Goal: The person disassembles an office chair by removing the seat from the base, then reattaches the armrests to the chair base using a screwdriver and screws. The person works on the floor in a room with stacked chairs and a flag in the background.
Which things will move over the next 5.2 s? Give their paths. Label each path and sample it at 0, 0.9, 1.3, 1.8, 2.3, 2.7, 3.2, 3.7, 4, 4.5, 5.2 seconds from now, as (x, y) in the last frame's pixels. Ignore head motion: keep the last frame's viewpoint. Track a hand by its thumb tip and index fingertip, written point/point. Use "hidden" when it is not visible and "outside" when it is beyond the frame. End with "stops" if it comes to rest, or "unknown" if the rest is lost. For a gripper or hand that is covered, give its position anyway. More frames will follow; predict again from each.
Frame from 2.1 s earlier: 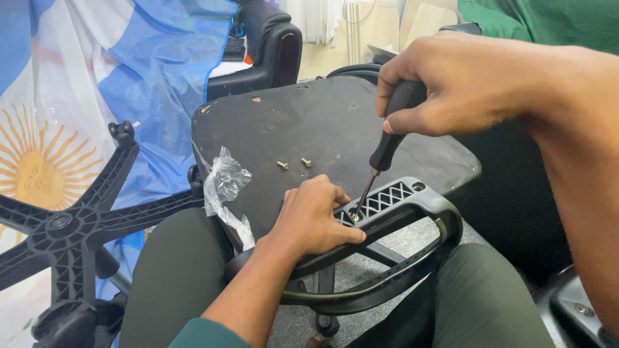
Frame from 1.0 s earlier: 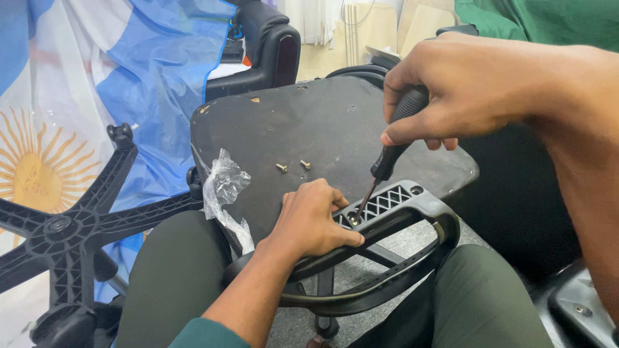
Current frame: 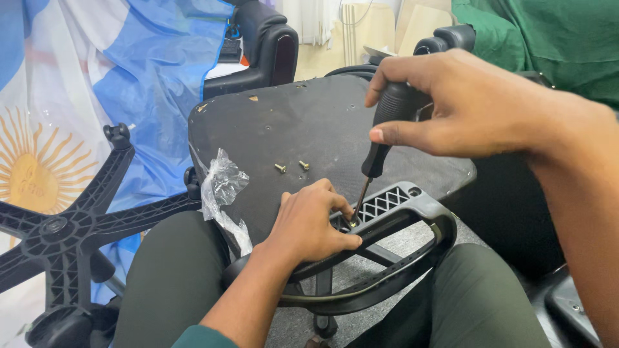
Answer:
black-handled screwdriver: (378, 155) (389, 158) (395, 156) (383, 164) (396, 167) (392, 171) (382, 171) (387, 158) (388, 157) (392, 153) (393, 152)
left hand: (355, 245)/(348, 219) (359, 241)/(349, 223) (356, 226)/(349, 224) (365, 252)/(348, 224) (362, 250)/(352, 224) (362, 250)/(352, 225) (357, 250)/(349, 225) (360, 248)/(349, 225) (359, 247)/(349, 222) (354, 239)/(346, 216) (356, 240)/(347, 217)
right hand: (390, 143)/(386, 108) (371, 125)/(404, 111) (376, 125)/(403, 106) (379, 144)/(378, 136) (399, 125)/(410, 135) (397, 126)/(402, 142) (371, 110)/(391, 140) (382, 105)/(393, 119) (382, 92)/(404, 117) (392, 84)/(422, 109) (394, 81)/(420, 106)

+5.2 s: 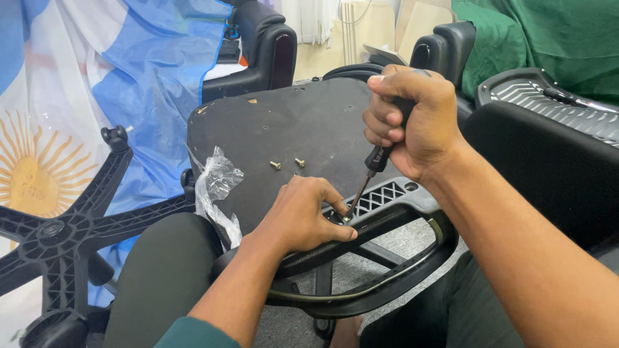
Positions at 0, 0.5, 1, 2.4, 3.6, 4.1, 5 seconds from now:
black-handled screwdriver: (383, 149) (384, 150) (388, 148) (358, 147) (353, 149) (347, 156) (370, 171)
black plastic loop armrest: (349, 243) (347, 242) (349, 244) (339, 238) (335, 240) stops
brass screw: (345, 219) (344, 219) (345, 222) (333, 216) hidden hidden hidden
left hand: (351, 238)/(342, 215) (346, 236)/(338, 214) (348, 238)/(338, 216) (337, 233)/(326, 212) (338, 218)/(326, 217) (338, 220)/(328, 217) (339, 218)/(338, 206)
right hand: (381, 78)/(408, 102) (379, 79)/(405, 101) (386, 77)/(410, 96) (360, 146)/(353, 109) (338, 72)/(360, 109) (346, 70)/(348, 110) (360, 153)/(385, 133)

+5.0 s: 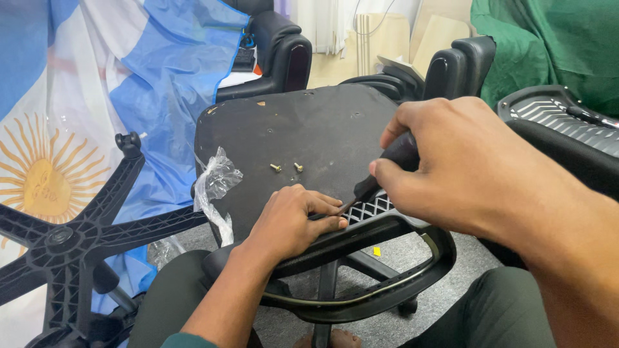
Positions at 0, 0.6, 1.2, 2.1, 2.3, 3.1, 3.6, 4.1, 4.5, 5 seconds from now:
right hand: (369, 159)/(395, 140) (366, 157)/(393, 140) (371, 156)/(391, 138) (374, 155)/(393, 137) (380, 156)/(398, 135) (391, 143)/(411, 135) (391, 146)/(411, 147) (386, 143)/(399, 139) (391, 145)/(406, 143) (381, 155)/(397, 141)

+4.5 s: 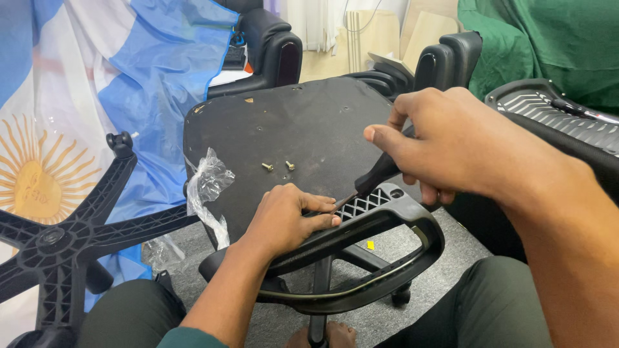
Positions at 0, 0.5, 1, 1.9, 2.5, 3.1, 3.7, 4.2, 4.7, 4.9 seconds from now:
right hand: (383, 141)/(398, 139) (373, 150)/(389, 137) (380, 152)/(393, 153) (368, 141)/(383, 132) (388, 142)/(395, 134) (377, 141)/(389, 130) (384, 154)/(396, 141) (374, 147)/(384, 126) (369, 143)/(371, 110) (387, 146)/(395, 123)

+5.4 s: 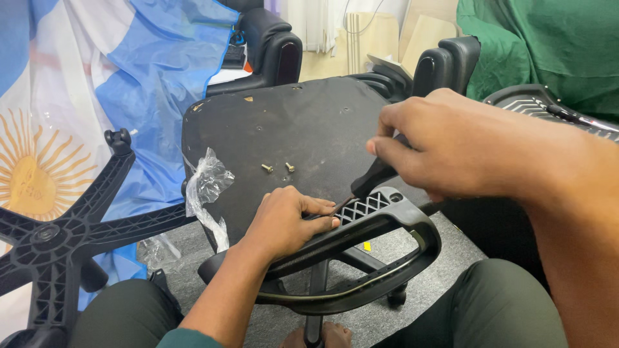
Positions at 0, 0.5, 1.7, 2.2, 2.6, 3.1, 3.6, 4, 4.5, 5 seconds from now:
right hand: (372, 153)/(391, 149) (362, 154)/(380, 132) (359, 159)/(372, 139) (358, 146)/(373, 129) (359, 152)/(365, 129) (358, 156)/(367, 139) (375, 147)/(392, 146) (361, 159)/(379, 147) (382, 152)/(392, 147) (373, 158)/(371, 141)

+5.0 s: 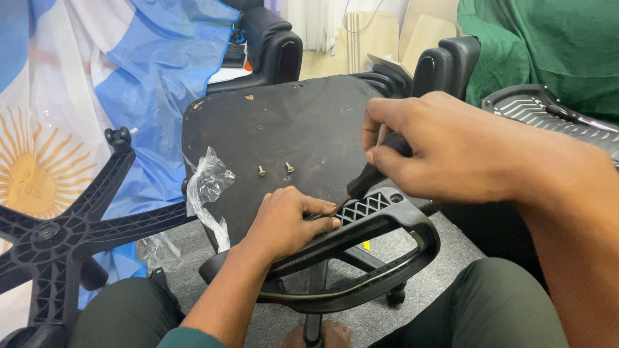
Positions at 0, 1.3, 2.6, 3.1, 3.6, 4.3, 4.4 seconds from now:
black-handled screwdriver: (372, 174) (374, 171) (380, 163) (398, 141) (385, 165) stops
black plastic loop armrest: (329, 241) (329, 239) (330, 238) (324, 237) (316, 232) stops
left hand: (337, 224)/(337, 211) (336, 221)/(334, 206) (336, 221)/(333, 205) (325, 244)/(329, 202) (299, 182)/(291, 177) (303, 159)/(305, 155) (324, 163)/(324, 157)
right hand: (375, 158)/(373, 141) (377, 153)/(388, 150) (380, 144)/(396, 145) (429, 131)/(426, 144) (398, 182)/(406, 171) (396, 187)/(403, 177) (397, 187)/(402, 174)

